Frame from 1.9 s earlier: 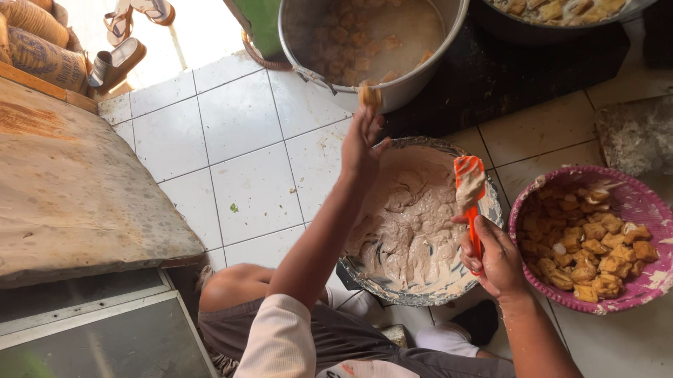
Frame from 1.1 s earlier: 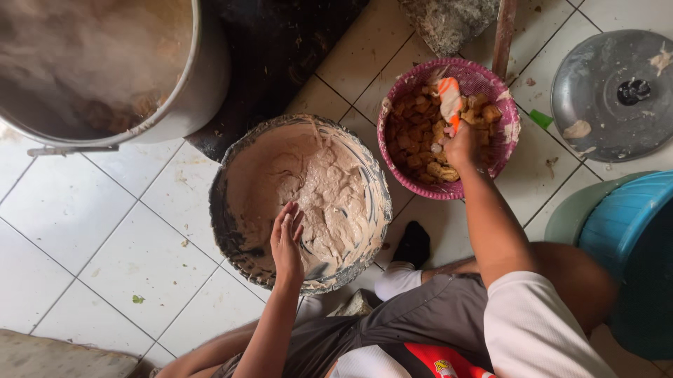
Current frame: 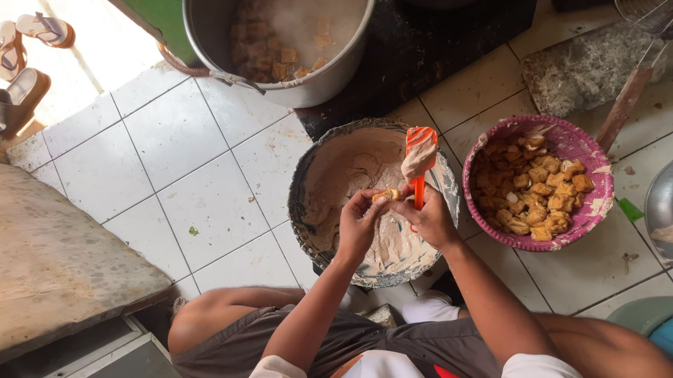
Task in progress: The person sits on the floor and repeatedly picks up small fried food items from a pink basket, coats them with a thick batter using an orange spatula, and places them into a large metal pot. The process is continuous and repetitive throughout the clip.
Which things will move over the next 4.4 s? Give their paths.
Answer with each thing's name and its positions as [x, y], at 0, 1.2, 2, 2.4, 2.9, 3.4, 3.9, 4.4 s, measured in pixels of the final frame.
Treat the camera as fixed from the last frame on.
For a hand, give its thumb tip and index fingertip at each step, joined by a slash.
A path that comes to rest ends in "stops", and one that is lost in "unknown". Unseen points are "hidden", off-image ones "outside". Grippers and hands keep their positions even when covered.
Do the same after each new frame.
orange spatula: [420, 166] [393, 184] [376, 203] [406, 170] [529, 147] [497, 168] [519, 164] [518, 164]
fried tofu piece: [386, 195] [376, 192] [334, 194] [346, 178] hidden hidden hidden hidden
left hand: [383, 200]/[385, 196] [375, 211]/[368, 183] [345, 193]/[334, 176] [348, 172]/[355, 169] [342, 176]/[343, 162] [352, 198]/[355, 189] [387, 213]/[395, 205] [386, 220]/[396, 213]
right hand: [393, 201]/[400, 196] [407, 202]/[403, 197] [397, 219]/[397, 210] [424, 195]/[409, 205] [501, 166]/[487, 174] [491, 195]/[495, 189] [503, 187]/[508, 189] [507, 181]/[513, 181]

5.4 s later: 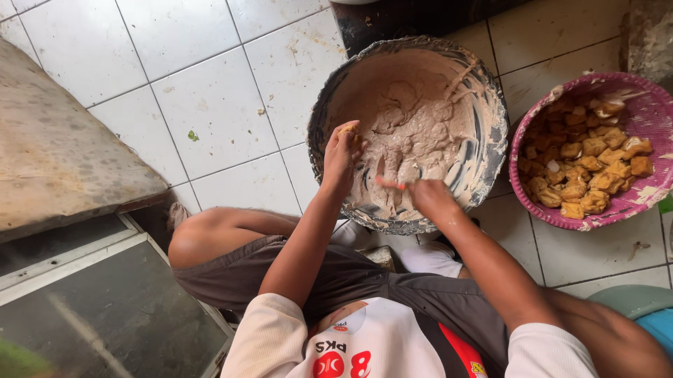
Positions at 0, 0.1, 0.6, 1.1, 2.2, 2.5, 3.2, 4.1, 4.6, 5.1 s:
orange spatula: [391, 184] [392, 207] [415, 142] [446, 123] [447, 134] [432, 144] [556, 117] [578, 128] [624, 112] [432, 116]
fried tofu piece: [348, 128] [347, 133] [374, 135] [410, 132] [400, 122] [391, 127] outside hidden hidden hidden
fried tofu piece: hidden hidden hidden hidden hidden hidden hidden hidden [573, 117] [379, 144]
left hand: [347, 132]/[354, 125] [346, 134]/[350, 124] [369, 134]/[378, 130] [407, 131]/[406, 139] [408, 134]/[400, 111] [395, 137]/[395, 116] outside [403, 162]/[399, 147] [434, 160]/[437, 149] [380, 141]/[386, 134]
right hand: [413, 194]/[411, 190] [408, 209]/[407, 206] [416, 169]/[414, 159] [442, 150]/[433, 153] [468, 153]/[473, 139] [462, 168]/[456, 158] [552, 143]/[527, 139] [540, 149]/[552, 153] [563, 123]/[582, 137] [420, 145]/[427, 136]

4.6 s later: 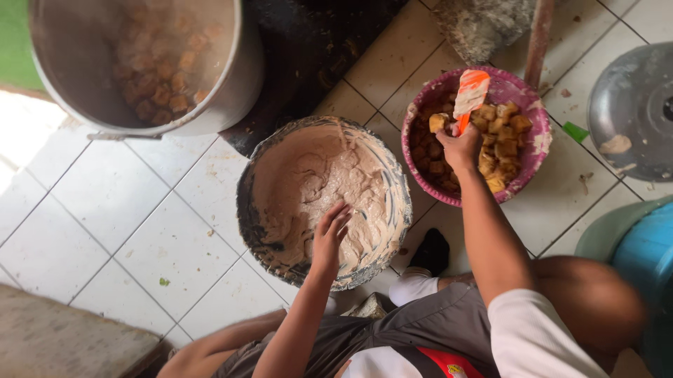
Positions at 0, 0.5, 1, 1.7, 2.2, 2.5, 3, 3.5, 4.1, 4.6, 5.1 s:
orange spatula: [469, 103] [321, 181] [323, 264] [317, 208] [325, 202] [308, 217] [323, 205] [318, 217] [319, 217] [453, 131] [449, 124]
fried tofu piece: [437, 123] [295, 221] [257, 235] [292, 233] [295, 213] [285, 213] [290, 223] [275, 232] [252, 223] hidden hidden
left hand: [339, 216]/[342, 202] [294, 219]/[299, 209] [249, 234]/[253, 226] [295, 230]/[294, 224] [292, 217]/[292, 219] [293, 224]/[277, 215] [304, 254]/[267, 209] [287, 234]/[278, 220] [265, 224]/[251, 213] [255, 158]/[262, 144] [356, 230]/[358, 226]
right hand: [435, 130]/[454, 134] [324, 208]/[327, 198] [338, 255]/[334, 256] [324, 246]/[326, 232] [340, 219]/[336, 227] [332, 226]/[326, 226] [340, 218]/[343, 205] [339, 227]/[343, 213] [340, 222]/[333, 238] [433, 157]/[441, 160] [438, 153]/[439, 149]

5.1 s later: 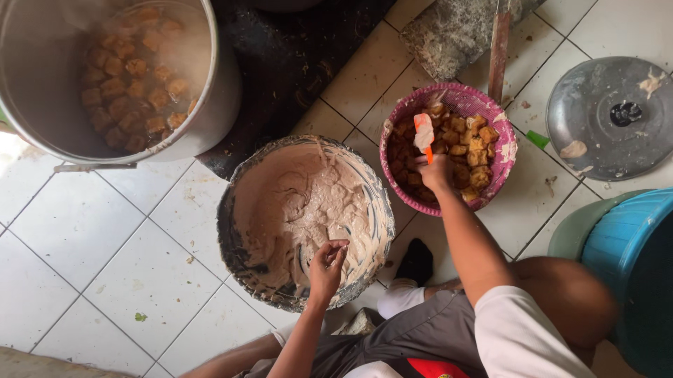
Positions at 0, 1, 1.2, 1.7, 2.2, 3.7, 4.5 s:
orange spatula: [425, 139] [427, 133] [347, 189] [342, 237] [304, 268] [305, 242] [317, 233]
fried tofu piece: hidden [397, 158] [336, 232] [257, 264] [211, 276] [280, 246] [247, 260]
left hand: [343, 251]/[345, 246] [342, 255]/[343, 250] [325, 249]/[335, 237] [257, 268]/[254, 267] [210, 283]/[221, 278] [277, 253]/[280, 252] [265, 260]/[221, 244]
right hand: [417, 167]/[417, 162] [401, 170]/[403, 166] [350, 238]/[347, 230] [362, 243]/[362, 231] [321, 277]/[321, 281] [328, 253]/[318, 263] [343, 244]/[343, 228]

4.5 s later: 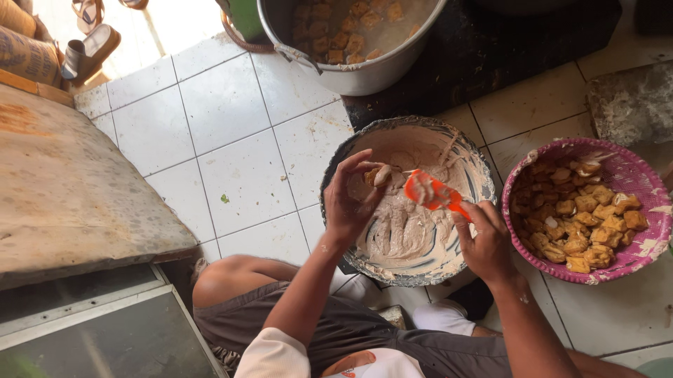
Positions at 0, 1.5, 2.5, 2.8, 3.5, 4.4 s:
orange spatula: [434, 194] [589, 185] [426, 174] [398, 248] [413, 213] [436, 180]
fried tofu piece: hidden hidden hidden [344, 222] [344, 201] [409, 205]
left hand: [389, 187]/[371, 150] [402, 196]/[393, 171] [378, 213]/[390, 214] [343, 210]/[350, 204] [328, 191]/[343, 188] [404, 210]/[400, 203]
right hand: [454, 215]/[460, 204] [557, 204]/[564, 208] [425, 200]/[433, 193] [417, 251]/[416, 253] [415, 233]/[414, 242] [404, 225]/[421, 201]

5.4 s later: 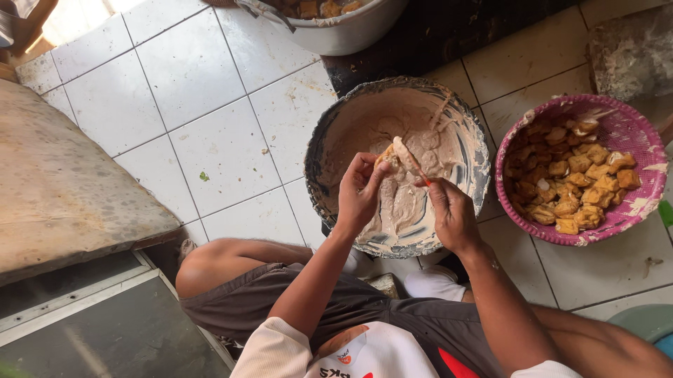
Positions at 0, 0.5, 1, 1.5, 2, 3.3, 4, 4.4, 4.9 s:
orange spatula: [411, 164] [430, 167] [427, 176] [420, 169] [599, 135] [481, 139] [463, 148] [439, 164] [442, 168]
fried tofu piece: [387, 159] [395, 166] [380, 149] [381, 144] hidden hidden hidden hidden hidden
fried tofu piece: hidden hidden hidden hidden hidden [431, 177] [434, 187] [414, 161] [419, 172]
left hand: [385, 166]/[386, 165] [395, 186]/[382, 149] [376, 159]/[372, 127] [390, 158]/[366, 118] [387, 51]/outside [431, 181]/[436, 164] [420, 187]/[428, 184] [417, 169]/[412, 165] [421, 197]/[411, 165]
right hand: [435, 185]/[419, 185] [441, 184]/[447, 174] [447, 191]/[452, 181] [436, 182]/[410, 196] [575, 153]/[565, 157] [443, 180]/[451, 173] [438, 180]/[439, 177] [450, 183]/[423, 187] [452, 183]/[452, 178]

